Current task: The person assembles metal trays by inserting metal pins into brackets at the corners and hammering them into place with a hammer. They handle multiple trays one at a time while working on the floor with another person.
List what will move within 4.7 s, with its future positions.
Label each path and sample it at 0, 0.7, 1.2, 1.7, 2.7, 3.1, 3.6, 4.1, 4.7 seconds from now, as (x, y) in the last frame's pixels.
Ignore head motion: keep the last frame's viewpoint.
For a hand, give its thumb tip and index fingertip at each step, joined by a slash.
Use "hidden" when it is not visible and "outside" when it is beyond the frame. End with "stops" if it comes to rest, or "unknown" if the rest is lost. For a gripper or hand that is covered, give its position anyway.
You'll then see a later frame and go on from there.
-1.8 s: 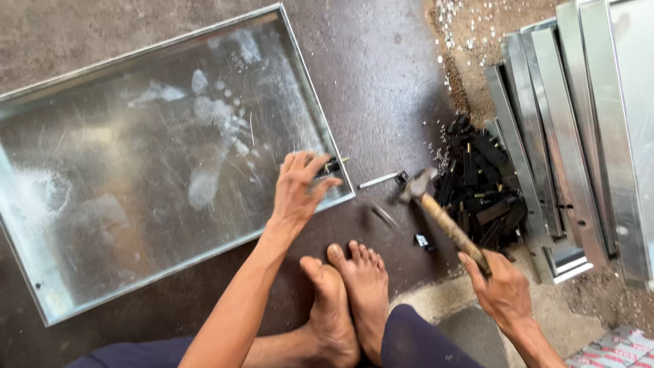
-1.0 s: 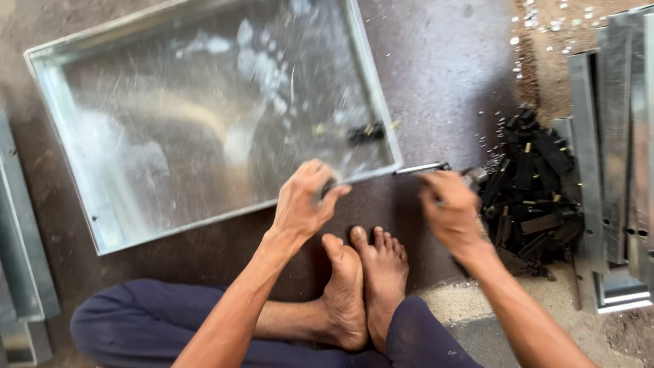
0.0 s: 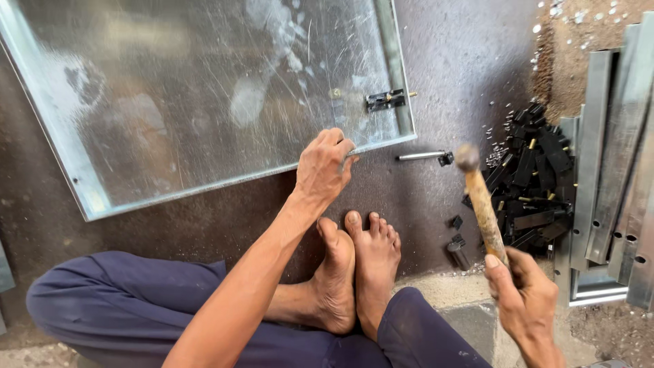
galvanized metal tray: (204, 77) (210, 80) (209, 83) (207, 81) (226, 83) (232, 85) (209, 73) outside (206, 72)
wooden-handled hammer: (483, 210) (437, 167) (421, 164) (428, 166) (453, 161) (417, 192) (455, 125) (476, 113) (476, 113)
left hand: (355, 156)/(350, 150) (358, 154)/(353, 151) (359, 158)/(354, 154) (375, 90)/(363, 82) (366, 97)/(367, 75) (368, 97)/(362, 82) (374, 119)/(351, 107) outside (153, 180)/(145, 136)
right hand: (490, 259)/(499, 249) (437, 211)/(431, 232) (425, 211)/(423, 226) (432, 212)/(430, 218) (452, 214)/(441, 232) (427, 231)/(422, 236) (464, 170)/(483, 158) (367, 127)/(387, 100) (300, 151)/(279, 126)

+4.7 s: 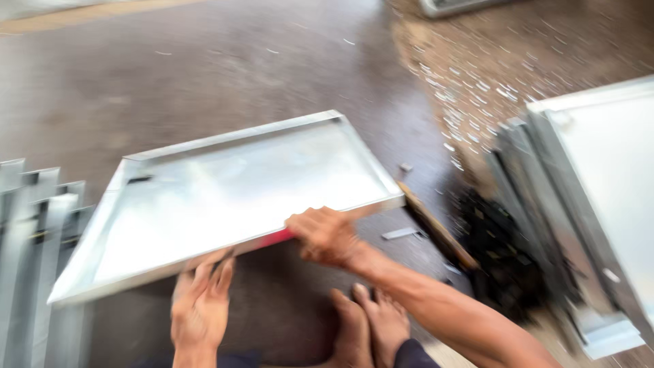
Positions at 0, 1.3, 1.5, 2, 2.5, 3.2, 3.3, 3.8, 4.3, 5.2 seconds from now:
galvanized metal tray: (235, 199) (219, 231) stops
wooden-handled hammer: (434, 227) (434, 227) (434, 227) (434, 227) (434, 227) (434, 227) (434, 227) (434, 227) (401, 213) (361, 186)
black spring latch with brass pin: hidden (409, 235) (399, 230) (393, 231) (301, 165) (305, 148) (304, 148) (307, 143) (309, 144) (310, 158)
left hand: (206, 268)/(201, 240) (358, 240)/(355, 228) (389, 265)/(385, 241) (390, 258)/(383, 241) (297, 186)/(295, 171) (305, 169)/(300, 162) (305, 168)/(299, 161) (308, 167)/(302, 159) (310, 163)/(306, 159) (313, 173)/(308, 172)
right hand: (301, 237)/(287, 221) (417, 222)/(412, 231) (413, 246)/(411, 251) (443, 199)/(450, 194) (453, 206)/(457, 205) (365, 162)/(361, 161) (334, 157)/(329, 154) (322, 166)/(330, 167) (372, 203)/(382, 184) (365, 202)/(373, 221)

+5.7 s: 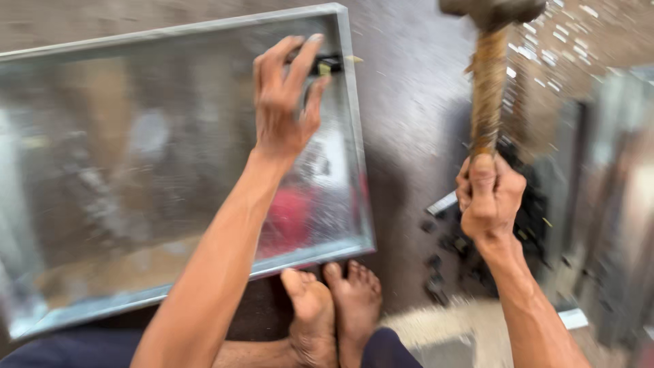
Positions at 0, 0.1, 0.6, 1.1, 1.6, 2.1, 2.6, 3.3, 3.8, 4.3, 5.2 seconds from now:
wooden-handled hammer: (488, 92) (526, 104) (531, 181) (504, 120) (499, 78) (528, 71) (487, 117) (472, 177) (451, 166) (446, 188) (415, 100)
thin steel punch rod: (443, 203) (443, 203) (400, 120) (359, 43) (359, 53) (343, 25) (373, 34) (403, 196) stops
thick dark cylindrical punch: (436, 292) (436, 292) (436, 292) (436, 292) (436, 292) (436, 292) (436, 292) (442, 286) (448, 279) (339, 41) (341, 44)
left hand: (332, 92)/(326, 60) (375, 132)/(382, 118) (407, 122)/(405, 102) (354, 54)/(356, 35) (354, 58)/(357, 43) (345, 35)/(343, 17) (360, 46)/(361, 35) (439, 300)/(453, 291) (441, 292)/(448, 272) (340, 51)/(346, 26) (337, 43)/(346, 19)
right hand: (484, 160)/(467, 181) (511, 168)/(487, 185) (515, 230)/(492, 239) (495, 200)/(479, 212) (486, 178)/(474, 190) (530, 168)/(494, 187) (503, 177)/(490, 205) (493, 223)/(488, 244) (467, 210)/(470, 232) (461, 229)/(461, 249) (438, 165)/(433, 185)

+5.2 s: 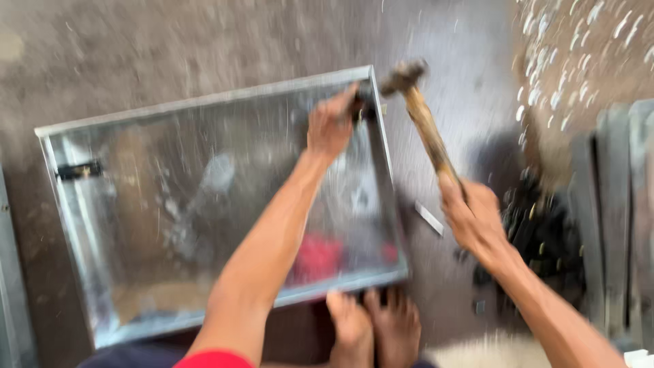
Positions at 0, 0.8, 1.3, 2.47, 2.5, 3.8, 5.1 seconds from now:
galvanized metal tray: (227, 204) (227, 204) (227, 204) (225, 189) (221, 193) (236, 206) (241, 201)
wooden-handled hammer: (427, 133) (471, 198) (476, 208) (476, 208) (476, 208) (420, 179) (421, 161)
black spring latch with brass pin: (366, 108) (364, 115) (367, 111) (347, 115) stops
thick dark cylindrical punch: (363, 94) (513, 79) stops
left hand: (360, 96)/(366, 78) (378, 134)/(371, 106) (361, 119)/(351, 111) (269, 258)/(241, 272) (278, 273)/(251, 287) (360, 122)/(341, 70) (360, 114)/(332, 81)
right hand: (452, 181)/(452, 202) (487, 229)/(502, 228) (520, 214)/(525, 210) (388, 150)/(394, 139) (396, 154)/(402, 143) (428, 225)/(430, 242) (430, 215)/(434, 235)

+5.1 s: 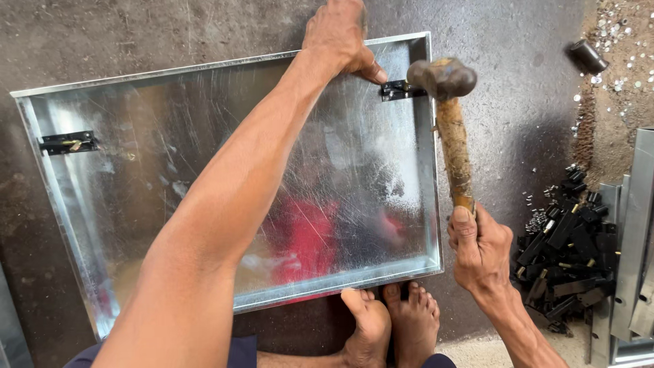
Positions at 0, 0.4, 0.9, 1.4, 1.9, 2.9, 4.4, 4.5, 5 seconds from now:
galvanized metal tray: (240, 179) (244, 187) (247, 185) (249, 181) (236, 190) (39, 263) hidden hidden hidden
wooden-handled hammer: (455, 148) (471, 139) (616, 172) (639, 190) (497, 164) (445, 205) stops
left hand: (384, 84)/(353, 39) (379, 89)/(359, 18) (377, 92)/(359, 14) (382, 83)/(360, 5) (393, 73)/(367, 51) outside (239, 294)/(234, 284) (335, 300)/(336, 285) (521, 248)/(501, 181)
right hand: (460, 213)/(457, 232) (478, 213)/(462, 225) (478, 206)/(503, 217) (551, 202)/(519, 194) (503, 200)/(520, 209) (307, 289)/(302, 272) (363, 200)/(353, 176) (626, 195)/outside (532, 237)/(549, 186)

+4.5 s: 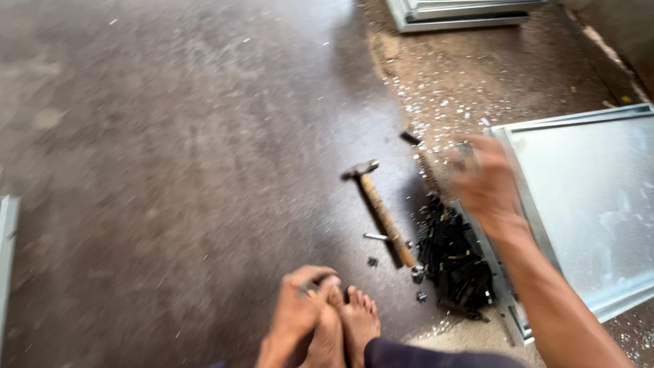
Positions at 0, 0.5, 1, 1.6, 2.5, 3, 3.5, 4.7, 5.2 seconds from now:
galvanized metal tray: (588, 210) (530, 164) (299, 206) (218, 208) stops
wooden-handled hammer: (381, 213) (381, 213) (381, 213) (381, 213) (381, 213) (381, 213) (381, 213) (391, 219) (361, 234)
black spring latch with brass pin: hidden hidden hidden hidden (317, 227) (318, 236) (324, 232) (338, 227) (335, 227)
left hand: (336, 282)/(334, 273) (430, 204)/(412, 183) (147, 280)/(152, 252) (328, 263)/(313, 259) (310, 235)/(311, 220) (313, 242)/(314, 228) (317, 237)/(314, 231) (333, 232)/(329, 230) (330, 231)/(325, 230)
right hand: (459, 164)/(461, 140) (433, 198)/(434, 177) (366, 297)/(355, 290) (455, 239)/(472, 227) (420, 224)/(423, 219) (399, 230)/(396, 226) (336, 237)/(343, 232) (410, 262)/(412, 276) (384, 274)/(390, 287)

